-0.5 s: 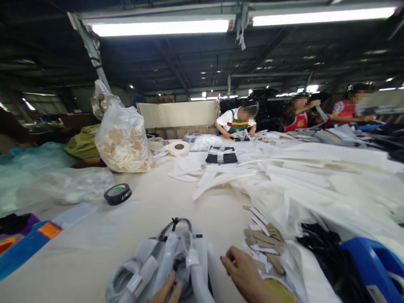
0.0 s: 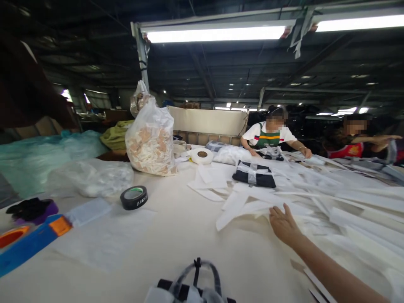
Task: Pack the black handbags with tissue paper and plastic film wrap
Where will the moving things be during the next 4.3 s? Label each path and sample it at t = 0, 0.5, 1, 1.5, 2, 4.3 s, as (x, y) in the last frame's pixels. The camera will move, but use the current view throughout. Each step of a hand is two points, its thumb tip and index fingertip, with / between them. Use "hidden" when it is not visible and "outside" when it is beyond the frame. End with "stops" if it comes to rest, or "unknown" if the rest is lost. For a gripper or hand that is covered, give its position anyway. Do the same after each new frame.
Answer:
black handbag with white wrapping: (193, 293) (193, 293) (193, 293) outside outside outside
right hand: (273, 222)/(267, 224) outside outside outside outside (179, 266)/(192, 210)

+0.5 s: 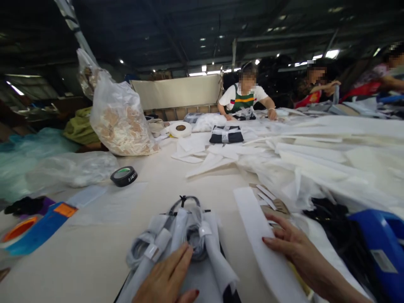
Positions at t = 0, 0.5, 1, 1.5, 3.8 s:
black handbag with white wrapping: (180, 265) (180, 265) (180, 252) (178, 262) (114, 258)
white tissue paper strip: (262, 240) (240, 261) (229, 265) (227, 275) hidden
left hand: (190, 285)/(196, 247) (209, 262)/(219, 234) (215, 265)/(223, 239) (207, 263)/(218, 238) (77, 277)/(55, 255)
right hand: (265, 235)/(260, 217) (252, 277)/(240, 254) (226, 252)/(221, 236) (222, 247)/(216, 231) (136, 162)/(146, 146)

